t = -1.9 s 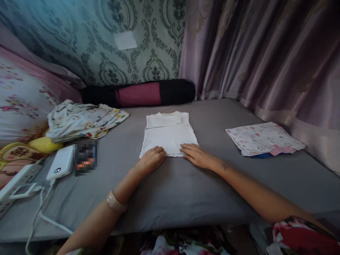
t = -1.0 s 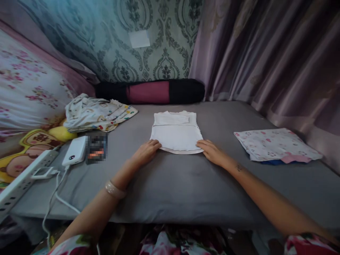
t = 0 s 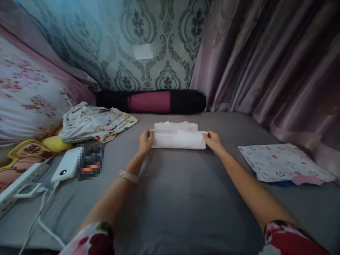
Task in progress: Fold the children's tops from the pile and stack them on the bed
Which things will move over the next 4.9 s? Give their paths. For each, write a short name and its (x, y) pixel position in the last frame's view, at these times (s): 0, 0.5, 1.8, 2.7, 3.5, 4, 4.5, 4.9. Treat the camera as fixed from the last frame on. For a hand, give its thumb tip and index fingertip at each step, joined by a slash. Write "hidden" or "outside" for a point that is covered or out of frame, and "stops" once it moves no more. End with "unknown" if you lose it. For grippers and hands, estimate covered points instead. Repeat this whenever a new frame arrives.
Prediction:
white children's top: (177, 137) (178, 132) (177, 132) (180, 131) (176, 131) stops
left hand: (153, 132)/(153, 135) (156, 124)/(156, 124) (157, 123)/(155, 126) (160, 125)/(156, 124) (173, 129)/(173, 126) (170, 128)/(166, 125) (166, 128)/(160, 125) (159, 130)/(157, 126)
right hand: (203, 134)/(202, 136) (199, 125)/(199, 126) (198, 124)/(199, 127) (200, 123)/(199, 126) (174, 130)/(173, 125) (179, 129)/(179, 125) (186, 130)/(189, 125) (190, 130)/(194, 126)

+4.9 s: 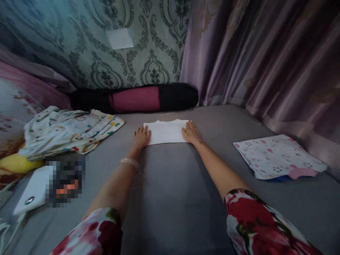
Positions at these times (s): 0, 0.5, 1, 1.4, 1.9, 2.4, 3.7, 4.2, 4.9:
left hand: (149, 131)/(146, 127) (149, 131)/(147, 126) (152, 126)/(149, 122) (155, 129)/(150, 126) (159, 128)/(154, 125) (160, 128)/(155, 125) (160, 130)/(161, 127) (144, 130)/(144, 128) (145, 130)/(145, 130)
right hand: (183, 129)/(187, 123) (185, 128)/(188, 123) (180, 126)/(183, 119) (179, 127)/(183, 123) (174, 127)/(177, 122) (174, 127)/(176, 123) (168, 131)/(167, 126) (160, 128)/(162, 123) (154, 129)/(157, 124)

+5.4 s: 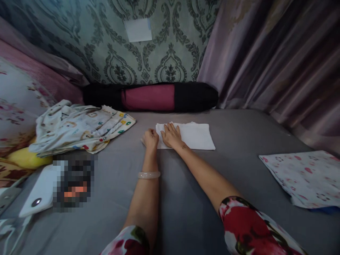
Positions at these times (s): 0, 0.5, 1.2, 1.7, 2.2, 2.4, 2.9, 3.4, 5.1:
left hand: (153, 132)/(155, 132) (148, 129)/(151, 129) (149, 125)/(151, 125) (158, 124)/(160, 124) (165, 130)/(167, 129) (165, 130)/(166, 128) (173, 132)/(172, 129) (174, 133)/(170, 129) (165, 129)/(165, 125)
right hand: (162, 132)/(165, 126) (160, 133)/(163, 127) (156, 135)/(157, 128) (163, 137)/(164, 129) (177, 134)/(179, 127) (179, 134)/(180, 127) unknown

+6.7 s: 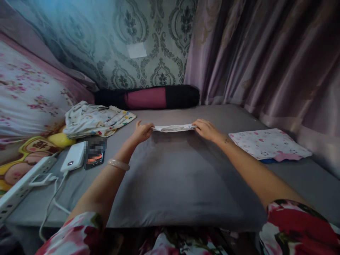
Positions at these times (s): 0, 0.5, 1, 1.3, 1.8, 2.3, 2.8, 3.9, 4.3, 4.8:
white children's top: (174, 128) (172, 135) stops
left hand: (150, 130)/(154, 129) (146, 145)/(157, 139) (150, 143)/(156, 139) (167, 132)/(167, 128) (170, 132)/(168, 128) (169, 131)/(166, 128) (163, 130)/(159, 129) (181, 141)/(173, 133) (180, 140)/(173, 133) (162, 131)/(157, 128)
right hand: (196, 127)/(192, 127) (196, 141)/(190, 139) (195, 141)/(190, 143) (174, 132)/(172, 127) (171, 133)/(171, 128) (174, 132)/(174, 127) (182, 130)/(185, 126) (187, 131)/(189, 126) (187, 131)/(189, 127) (183, 130)/(186, 125)

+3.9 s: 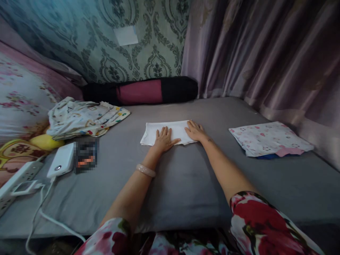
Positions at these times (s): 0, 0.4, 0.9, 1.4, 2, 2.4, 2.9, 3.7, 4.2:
left hand: (180, 139)/(171, 129) (178, 137)/(171, 129) (159, 128)/(154, 125) (160, 130)/(155, 126) (163, 131)/(157, 126) (169, 133)/(166, 127) (169, 133)/(167, 128) (154, 128)/(156, 122) (139, 126)/(137, 121)
right hand: (186, 128)/(187, 122) (186, 128)/(187, 122) (181, 126)/(185, 121) (181, 127)/(185, 122) (177, 129)/(180, 124) (174, 129)/(176, 124) (175, 130)/(176, 125) (165, 130)/(167, 124) (154, 130)/(157, 125)

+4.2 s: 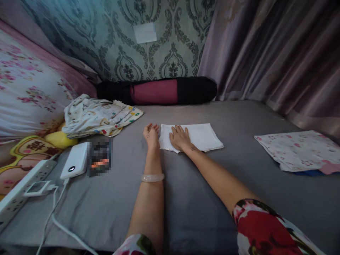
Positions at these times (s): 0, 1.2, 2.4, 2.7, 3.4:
left hand: (154, 128)/(152, 123) (160, 126)/(159, 121) (181, 135)/(180, 130) (188, 137)/(181, 130) (187, 138)/(179, 128)

